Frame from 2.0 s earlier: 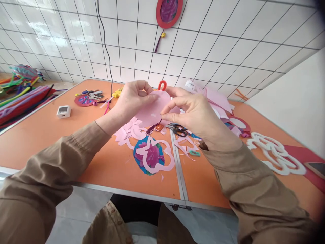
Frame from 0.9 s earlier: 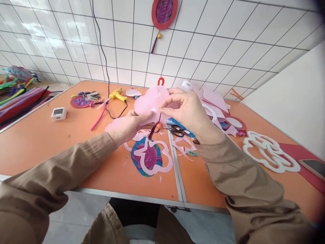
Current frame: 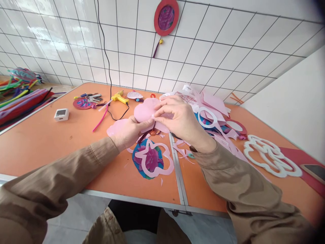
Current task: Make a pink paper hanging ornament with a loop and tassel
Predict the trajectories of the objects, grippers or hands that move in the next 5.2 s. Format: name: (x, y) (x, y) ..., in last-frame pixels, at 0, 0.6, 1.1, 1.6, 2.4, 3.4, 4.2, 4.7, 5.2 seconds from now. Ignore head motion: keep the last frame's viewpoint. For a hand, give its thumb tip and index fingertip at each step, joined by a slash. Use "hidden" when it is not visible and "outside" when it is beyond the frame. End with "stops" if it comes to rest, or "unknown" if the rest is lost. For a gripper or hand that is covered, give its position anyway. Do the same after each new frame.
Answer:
dark purple tassel with orange bead: (146, 134) (145, 135) (144, 135) (143, 134) (142, 133) (154, 134) (148, 133) (146, 136) (144, 134)
left hand: (159, 118)/(157, 119) (160, 123)/(156, 121) (157, 122)/(153, 119) (153, 120)/(150, 119) (154, 121)/(150, 120) (159, 117)/(155, 116) (160, 123)/(155, 121) (161, 126)/(154, 122) (155, 122)/(151, 124)
right hand: (154, 115)/(154, 121) (158, 110)/(154, 106) (155, 115)/(150, 116) (154, 118)/(151, 126) (153, 117)/(145, 118) (158, 114)/(158, 121) (157, 115)/(154, 121) (159, 109)/(161, 112) (155, 112)/(165, 114)

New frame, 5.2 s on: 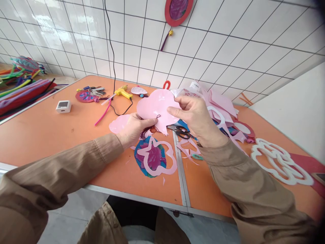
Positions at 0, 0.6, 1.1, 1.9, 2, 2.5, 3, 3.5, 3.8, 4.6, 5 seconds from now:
pink flower-shaped paper with red loop: (159, 108) (159, 109) (159, 109) (157, 108) (156, 108) (154, 107) stops
right hand: (161, 108)/(171, 111) (152, 114)/(162, 109) (152, 116)/(162, 110) (169, 106)/(168, 93) (167, 108)/(161, 102) (161, 111)/(154, 112) (159, 114)/(156, 120) (161, 114)/(159, 121) (160, 114)/(156, 122) (162, 113)/(155, 115) (162, 112)/(156, 118)

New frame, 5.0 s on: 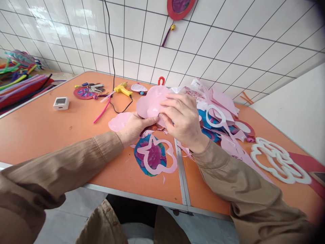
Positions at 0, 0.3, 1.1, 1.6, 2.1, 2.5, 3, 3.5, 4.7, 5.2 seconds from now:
pink flower-shaped paper with red loop: (154, 102) (154, 103) (141, 107) (151, 118) (155, 130) (150, 124) (146, 92) (140, 85) (144, 87) (144, 87)
dark purple tassel with orange bead: (147, 128) (148, 128) (150, 150) stops
yellow hot glue gun: (122, 89) (122, 89) (122, 89) (119, 89) (128, 62) (172, 47) (203, 87) (201, 98) (172, 121) (170, 121)
left hand: (161, 116)/(156, 122) (161, 114)/(157, 123) (148, 111)/(145, 117) (147, 120)/(149, 130) (147, 131)/(151, 138) (148, 127)/(147, 143) (145, 98)/(139, 111) (145, 96)/(141, 102) (146, 98)/(147, 107) (147, 99)/(147, 108)
right hand: (163, 110)/(157, 116) (166, 111)/(160, 117) (164, 101)/(156, 103) (121, 94)/(122, 90) (127, 74)/(127, 69) (170, 42)/(161, 61) (192, 93)/(188, 98) (182, 112)/(179, 112) (162, 130)/(163, 126) (162, 130)/(161, 124)

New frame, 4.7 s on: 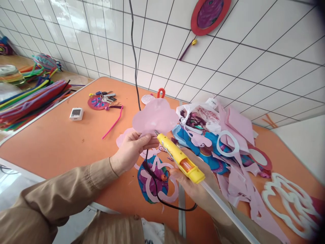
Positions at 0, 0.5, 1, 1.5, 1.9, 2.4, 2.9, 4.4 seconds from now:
right hand: (168, 165)/(170, 159) (168, 166)/(168, 157) (166, 164)/(169, 161) (167, 164)/(169, 163) (168, 163)/(169, 162) (168, 162)/(170, 162) (168, 162)/(170, 162) (171, 161)/(175, 167)

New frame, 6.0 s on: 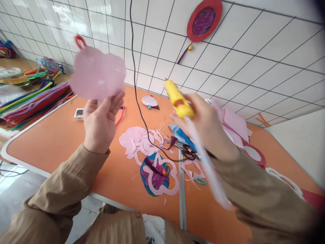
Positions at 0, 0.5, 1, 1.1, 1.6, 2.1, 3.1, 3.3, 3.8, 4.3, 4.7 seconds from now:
pink flower-shaped paper with red loop: (98, 75) (112, 80) (141, 105) (143, 108) (156, 119) (157, 120) (161, 126) (165, 128) (171, 132) stops
dark purple tassel with orange bead: (156, 169) (156, 169) (156, 169) (156, 169) (156, 169) (156, 169) (158, 166) (173, 172) (174, 169) (169, 166) (168, 168)
yellow hot glue gun: (178, 100) (150, 102) (135, 103) stops
left hand: (112, 92)/(108, 91) (123, 99)/(118, 97) (144, 119)/(143, 117) (146, 122)/(145, 121) (157, 133)/(155, 131) (156, 134)/(156, 131) (160, 139)/(160, 135) (164, 141)/(164, 139) (173, 148)/(160, 149) (172, 149)/(163, 151) (170, 149)/(165, 150)

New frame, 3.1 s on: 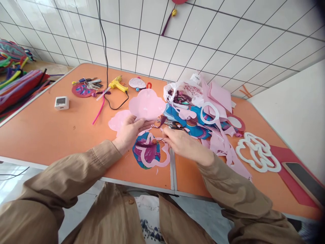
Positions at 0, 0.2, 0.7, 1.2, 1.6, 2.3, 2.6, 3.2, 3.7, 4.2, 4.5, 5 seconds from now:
pink flower-shaped paper with red loop: (147, 105) (151, 106) (155, 107) (156, 108) (156, 108) (156, 107) (156, 108) (157, 109) (157, 108) (156, 109) stops
dark purple tassel with orange bead: (148, 143) (159, 142) (159, 138) (154, 137) (153, 137) (148, 137) (150, 136) (152, 137) (150, 134) (150, 136) (149, 137) (148, 139)
left hand: (148, 118)/(148, 115) (151, 118)/(152, 117) (159, 122)/(147, 126) (158, 123)/(151, 127) (157, 124)/(152, 126) (158, 123)/(154, 125) (159, 123)/(149, 127) (162, 125)/(157, 125) (161, 124)/(158, 126) (162, 127)/(154, 132) stops
right hand: (165, 137)/(164, 141) (165, 134)/(165, 142) (159, 118)/(158, 126) (157, 114)/(158, 123) (162, 115)/(160, 123) (162, 118)/(151, 123) (160, 114)/(150, 120) (165, 116)/(151, 120) (160, 116)/(153, 121) (156, 113)/(152, 118) stops

